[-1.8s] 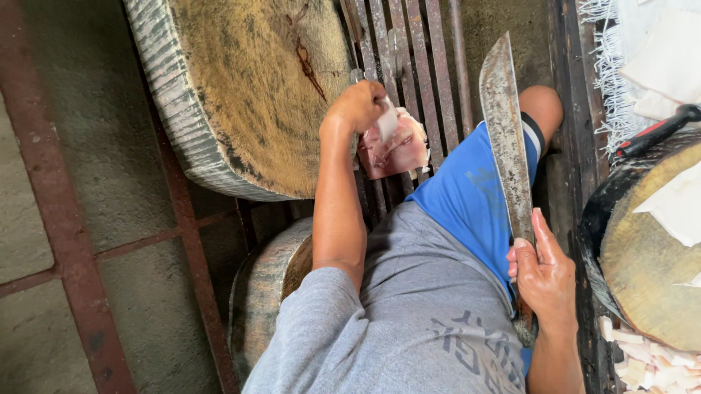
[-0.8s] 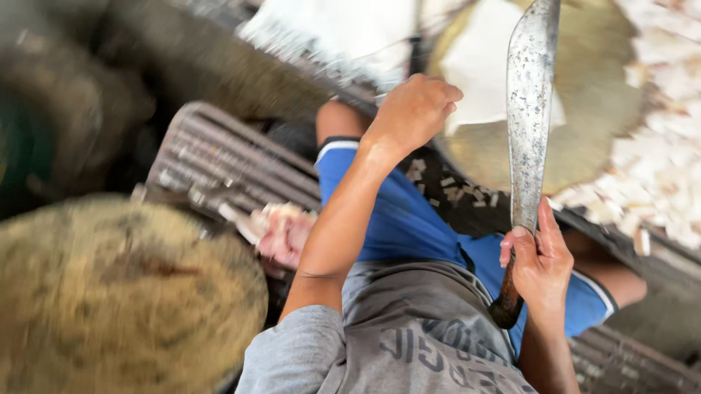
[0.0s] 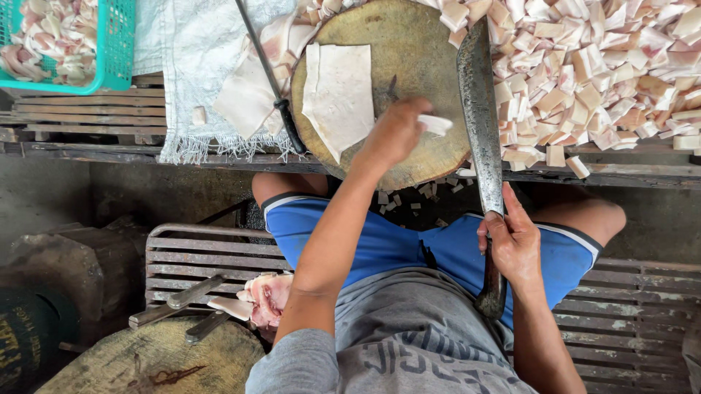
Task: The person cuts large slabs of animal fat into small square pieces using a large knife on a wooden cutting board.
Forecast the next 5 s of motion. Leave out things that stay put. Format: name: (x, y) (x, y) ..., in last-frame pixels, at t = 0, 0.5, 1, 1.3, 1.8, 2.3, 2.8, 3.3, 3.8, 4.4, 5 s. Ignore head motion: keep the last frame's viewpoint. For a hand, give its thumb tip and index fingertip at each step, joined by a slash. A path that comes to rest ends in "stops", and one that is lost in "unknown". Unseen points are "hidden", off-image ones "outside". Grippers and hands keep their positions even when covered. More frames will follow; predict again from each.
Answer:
large machete knife: (486, 159) (487, 161) (516, 150) (460, 169) (453, 172) (445, 180) (447, 199) (496, 144) (500, 149) (502, 151) (522, 148)
large white fat slab: (340, 96) (340, 96) (340, 96) (340, 96) (340, 96) (340, 96) (333, 93) (359, 80) (428, 129) (427, 129) (416, 148)
white fat strip: (434, 124) (434, 146) (425, 156) (420, 159) (420, 157) (414, 164) hidden hidden hidden hidden hidden
left hand: (428, 120)/(431, 112) (432, 147)/(425, 134) (405, 184)/(403, 168) (401, 181)/(403, 170) (393, 180)/(405, 168) (395, 181)/(404, 171) (332, 146)/(298, 134) (364, 121)/(331, 86) (396, 169)/(409, 140) (416, 159)/(439, 124) (411, 146)/(400, 118)
right hand: (489, 217)/(504, 182) (497, 224)/(512, 189) (533, 237)/(552, 206) (491, 239)/(490, 200) (487, 241)/(485, 205) (485, 249)/(480, 213) (486, 254)/(482, 224) (515, 201)/(521, 171) (520, 208)/(526, 176) (521, 207)/(528, 176) (526, 222)/(547, 188)

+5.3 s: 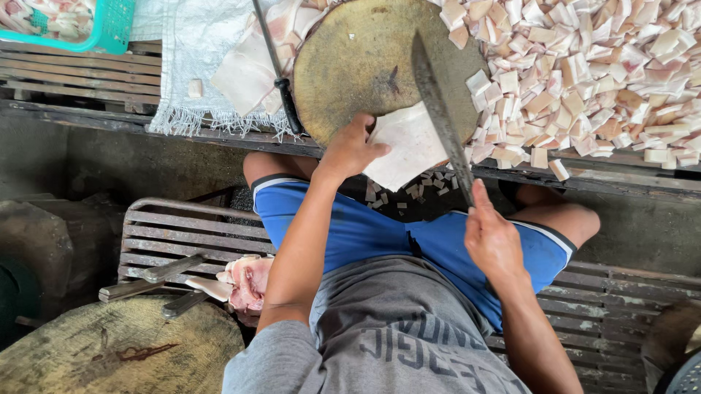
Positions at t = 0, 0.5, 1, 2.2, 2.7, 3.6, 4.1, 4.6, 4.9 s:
large machete knife: (455, 151) (651, 212) (445, 137) (479, 127) (469, 103) (440, 130) (595, 134) (438, 136) (596, 173)
large white fat slab: (407, 144) (410, 139) (407, 134) (419, 127) (415, 124) (398, 129) (397, 127) (391, 131) (395, 133)
left hand: (386, 149)/(370, 124) (379, 145)/(370, 127) (386, 135)/(388, 126) (399, 123)/(400, 109) (389, 133)/(382, 112) (380, 133)/(369, 115) (368, 136)/(363, 124) (371, 136)/(370, 132) (371, 137)/(365, 132)
right hand: (472, 215)/(479, 180) (591, 224)/(643, 213) (467, 207)/(471, 170) (487, 203)/(502, 166) (496, 200)/(505, 164) (462, 206)/(469, 171) (530, 206)/(578, 188) (458, 203)/(463, 168) (534, 218)/(593, 203)

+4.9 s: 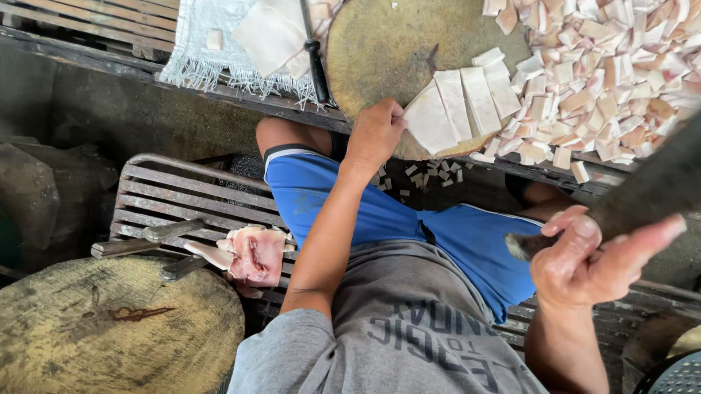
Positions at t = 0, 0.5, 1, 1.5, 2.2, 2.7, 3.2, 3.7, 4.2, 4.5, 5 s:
large machete knife: (657, 184) (462, 128) (502, 120) (464, 144) (498, 132) (468, 144) (548, 151) (475, 185) (497, 141) (624, 120) (556, 115)
large white fat slab: (429, 120) (433, 129) (425, 132) (422, 129) (417, 138) (415, 136) hidden hidden hidden hidden hidden
white fat strip: hidden (465, 92) (465, 92) (465, 92) (465, 92) (465, 92) (483, 83) (417, 53) (435, 137) stops
left hand: (404, 122)/(398, 116) (432, 113)/(426, 94) (408, 142)/(404, 120) (390, 141)/(405, 129) (395, 140)/(405, 132) (399, 137)/(405, 132) (464, 89)/(460, 54) (394, 55)/(386, 32) (414, 145)/(418, 130) (409, 144)/(408, 132) (411, 139)/(412, 131)
right hand: (578, 222)/(654, 213) (480, 198)/(490, 165) (507, 200)/(526, 165) (484, 221)/(490, 185) (514, 223)/(533, 189) (495, 213)/(502, 177) (537, 211)/(564, 176) (498, 247)/(506, 212) (511, 207)/(521, 173) (557, 221)/(604, 204) (544, 222)/(572, 191)

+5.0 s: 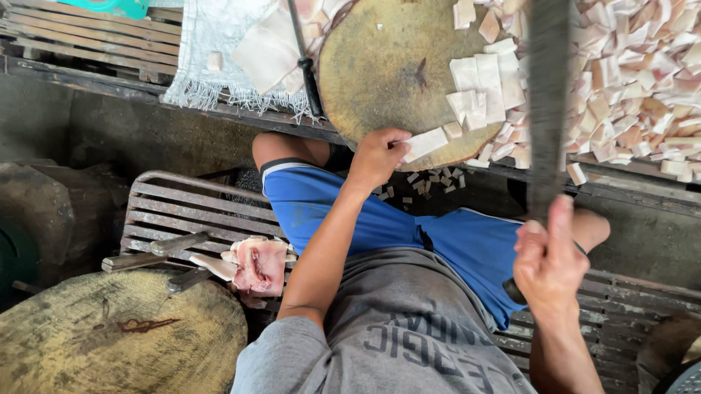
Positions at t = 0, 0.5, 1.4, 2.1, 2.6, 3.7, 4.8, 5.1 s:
large machete knife: (547, 120) (513, 127) (442, 163) (539, 134) (576, 150) (498, 134) (660, 132) (480, 140)
white fat strip: (423, 143) (427, 147) (418, 145) (425, 122) hidden hidden hidden hidden
white fat strip: (466, 77) (466, 77) (466, 77) (466, 77) (511, 69) (449, 133) (450, 123) (437, 127)
left hand: (406, 147)/(408, 139) (415, 146)/(414, 136) (412, 153)/(403, 138) (420, 136)/(417, 129) (477, 67)/(484, 44) (428, 151)/(424, 123) (427, 154)/(428, 128) (415, 155)/(412, 133)
right hand: (538, 228)/(564, 197) (525, 226)/(544, 196) (474, 223)/(473, 188) (533, 196)/(553, 161) (553, 215)/(585, 183) (508, 189)/(518, 156) (583, 221)/(640, 206) (498, 209)/(504, 174)

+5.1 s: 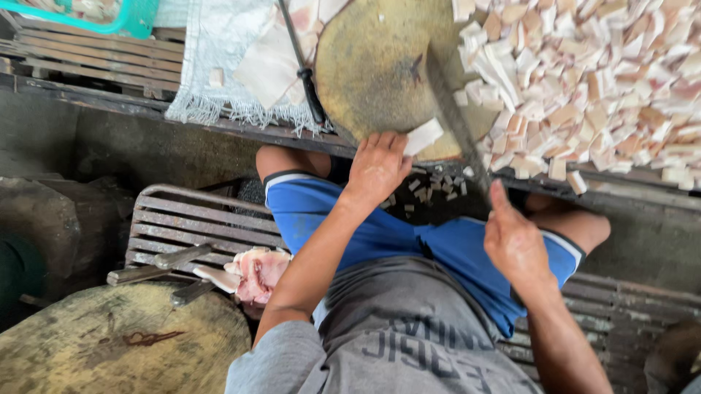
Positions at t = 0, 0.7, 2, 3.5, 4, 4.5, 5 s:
large machete knife: (468, 148) (459, 139) (498, 142) (551, 140) (453, 175) (487, 136) (454, 147)
white fat strip: (423, 137) (421, 140) (419, 153) hidden hidden hidden hidden
white fat strip: (495, 79) (495, 79) hidden hidden (383, 63) (424, 142) (414, 144)
left hand: (406, 165)/(401, 144) (413, 161)/(405, 143) (419, 135)/(416, 124) outside (345, 63)/(337, 34) (399, 146)/(396, 138) (393, 145)/(391, 141)
right hand: (490, 216)/(492, 181) (485, 218)/(491, 184) (506, 204)/(518, 164) (532, 211)/(564, 174) (482, 232)/(484, 197) (501, 200)/(511, 167) (478, 214)/(481, 178)

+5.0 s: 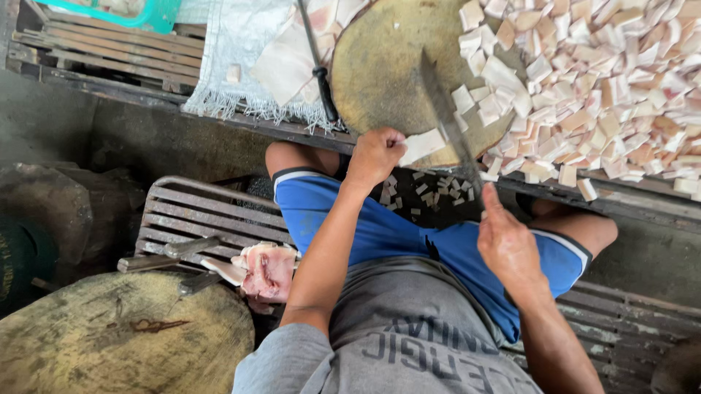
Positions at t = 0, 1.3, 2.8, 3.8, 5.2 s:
large machete knife: (462, 151) (520, 120) (499, 178) (597, 114) (458, 134)
white fat strip: (506, 85) (506, 85) (448, 24) (424, 140) (411, 148)
left hand: (401, 147)/(399, 143) (409, 146)/(403, 142) (448, 35)/(443, 29) (387, 162)/(402, 148) (394, 163)/(403, 158)
right hand: (483, 219)/(487, 183) (514, 215)/(539, 188) (506, 241)/(522, 205) (533, 215)/(570, 192) (484, 219)/(492, 185)

